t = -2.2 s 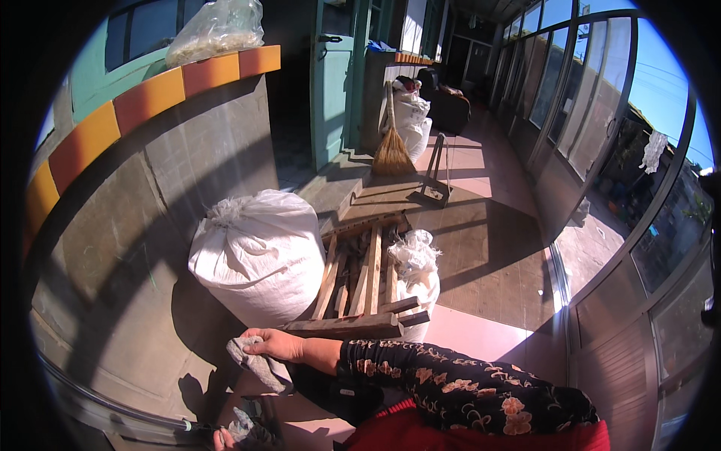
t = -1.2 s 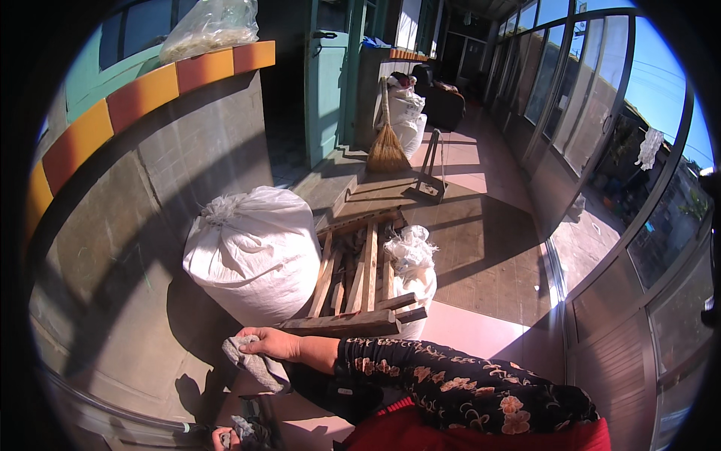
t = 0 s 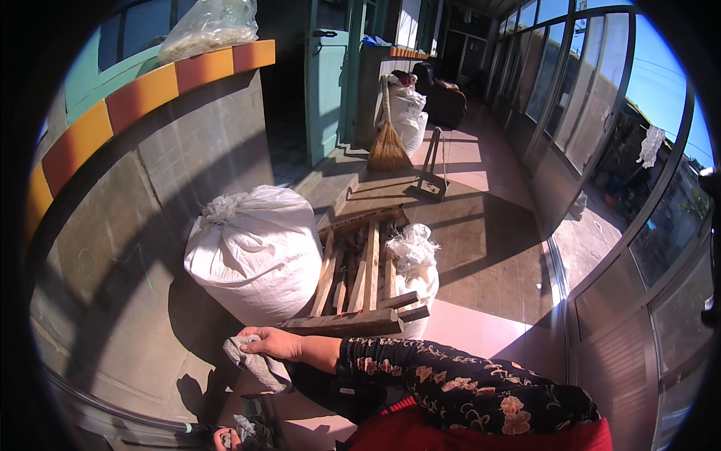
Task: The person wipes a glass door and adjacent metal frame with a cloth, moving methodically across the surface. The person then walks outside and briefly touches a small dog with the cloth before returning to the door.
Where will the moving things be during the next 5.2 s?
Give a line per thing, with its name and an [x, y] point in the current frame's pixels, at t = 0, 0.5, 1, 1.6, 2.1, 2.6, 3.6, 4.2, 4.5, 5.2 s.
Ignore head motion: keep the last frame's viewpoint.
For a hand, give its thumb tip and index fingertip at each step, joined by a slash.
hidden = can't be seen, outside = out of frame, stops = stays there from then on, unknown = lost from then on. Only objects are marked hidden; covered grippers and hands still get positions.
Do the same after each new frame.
light grey wiping cloth: [258, 364] [259, 365] [259, 364] [264, 361] [161, 261] [149, 292] [155, 290] [129, 309] [144, 309] [103, 296]
patterned crumpled rag: [248, 430] [249, 430] [249, 430] [254, 436] [254, 450] outside stops
left hand: [230, 432]/[228, 432] [230, 433]/[228, 433] [230, 434]/[229, 434] [243, 433]/[240, 434] [246, 448]/[242, 446] outside stops
right hand: [241, 350]/[234, 347] [242, 349]/[235, 346] [241, 349]/[235, 346] [248, 343]/[241, 341] [154, 233]/[159, 207] [162, 313]/[147, 285] [156, 257]/[157, 231] [125, 281]/[108, 256] [139, 286]/[120, 267] [99, 257]/[79, 233]

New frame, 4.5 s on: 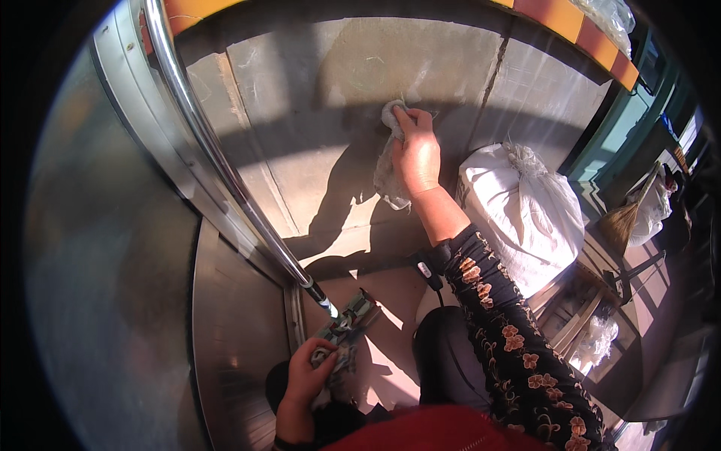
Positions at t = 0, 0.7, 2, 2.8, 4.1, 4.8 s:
light grey wiping cloth: [389, 163] [359, 114] [473, 101] [511, 51] [521, 118] [540, 117]
left hand: [334, 357]/[333, 349] [335, 355]/[331, 348] [339, 348]/[337, 343] stops
right hand: [403, 141]/[397, 109] [386, 81]/[383, 41] [503, 79]/[525, 60] [516, 63]/[528, 32] [549, 81]/[565, 62] [559, 79]/[567, 57]

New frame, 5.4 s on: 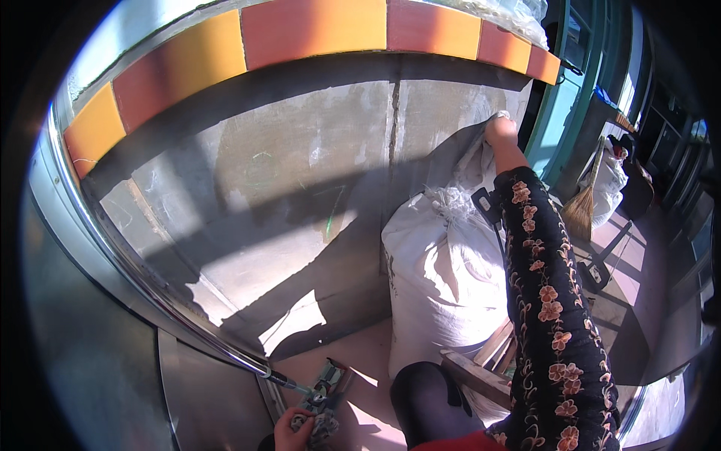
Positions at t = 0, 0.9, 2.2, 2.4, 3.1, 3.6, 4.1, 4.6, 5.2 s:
light grey wiping cloth: [477, 158] [478, 176] [471, 156] [467, 167] [465, 178] [416, 166] [448, 180] [403, 184] [409, 130]
right hand: [493, 127]/[498, 120] [483, 159]/[485, 160] [495, 139]/[497, 123] [481, 145]/[485, 133] [470, 157]/[471, 158] [427, 164]/[423, 158] [461, 171]/[461, 174] [424, 160]/[413, 150] [401, 149]/[408, 130]

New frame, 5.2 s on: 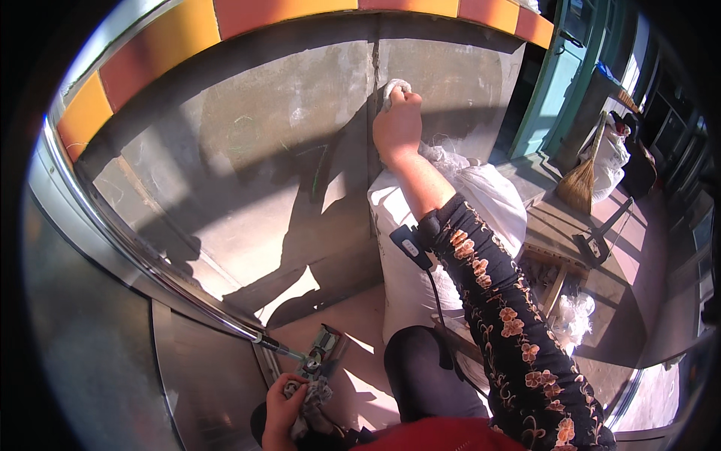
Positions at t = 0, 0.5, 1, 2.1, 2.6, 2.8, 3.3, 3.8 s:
light grey wiping cloth: [394, 90] [405, 155] [347, 154] [266, 362] [277, 363] [290, 347] [279, 301] [154, 161]
patterned crumpled rag: [314, 393] [309, 400] [311, 399] [302, 410] [308, 407] [316, 399] [313, 404] [321, 410]
left hand: [306, 388]/[304, 384] [300, 393]/[297, 389] [301, 392]/[298, 387] [301, 408]/[297, 387] [294, 408]/[292, 382] [295, 400]/[294, 378] [310, 400]/[308, 385] [317, 399]/[312, 384]
right hand: [386, 109]/[394, 90] [427, 127]/[428, 128] [373, 135]/[363, 120] [274, 366]/[259, 350] [278, 377]/[270, 354] [291, 358]/[283, 337] [278, 296]/[259, 269] [163, 151]/[138, 135]

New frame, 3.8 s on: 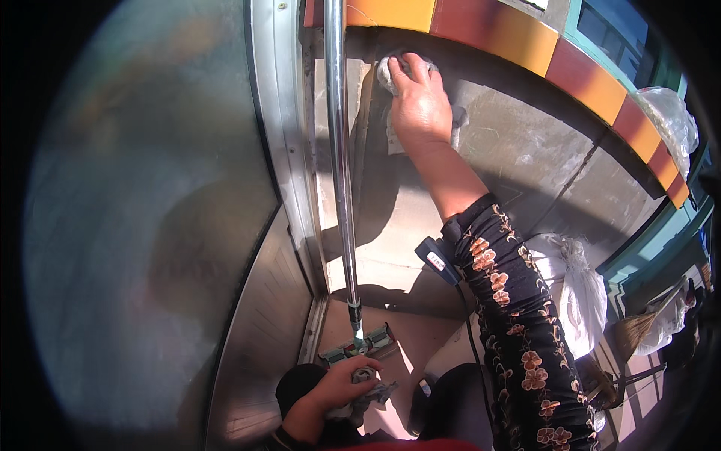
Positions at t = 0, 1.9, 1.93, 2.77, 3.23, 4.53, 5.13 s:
light grey wiping cloth: [392, 96] [393, 300] [391, 298] [393, 278] [388, 246] [331, 131] [355, 227]
patterned crumpled rag: [372, 395] [357, 370] [357, 368] [367, 329] [378, 337] stops
flat mop with metal handle: [341, 175] [341, 175] [341, 175] [314, 162] [344, 169] [359, 176] [350, 198]
left hand: [376, 384]/[379, 369] [355, 369]/[360, 353] [353, 366]/[357, 349] [358, 315]/[356, 297] [370, 328]/[372, 313] [376, 328]/[379, 327] [372, 326]/[375, 319]
right hand: [407, 96]/[392, 63] [393, 290]/[394, 278] [392, 289]/[393, 277] [389, 279]/[392, 261] [386, 239]/[387, 212] [338, 113]/[319, 91] [364, 240]/[354, 229]

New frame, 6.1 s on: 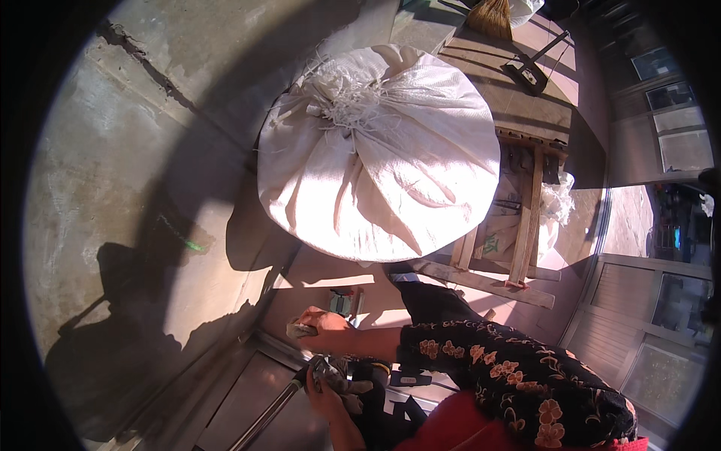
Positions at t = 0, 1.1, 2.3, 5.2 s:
light grey wiping cloth: [302, 330] [482, 298] [695, 253] [689, 186]
patterned crumpled rag: [336, 381] [428, 405] [685, 318] [688, 180]
left hand: [321, 379]/[312, 370] [434, 350]/[435, 288] [698, 281]/[698, 244] [690, 179]/[688, 180]
right hand: [303, 344]/[296, 326] [603, 332]/[585, 276] [666, 314]/[662, 296] unknown

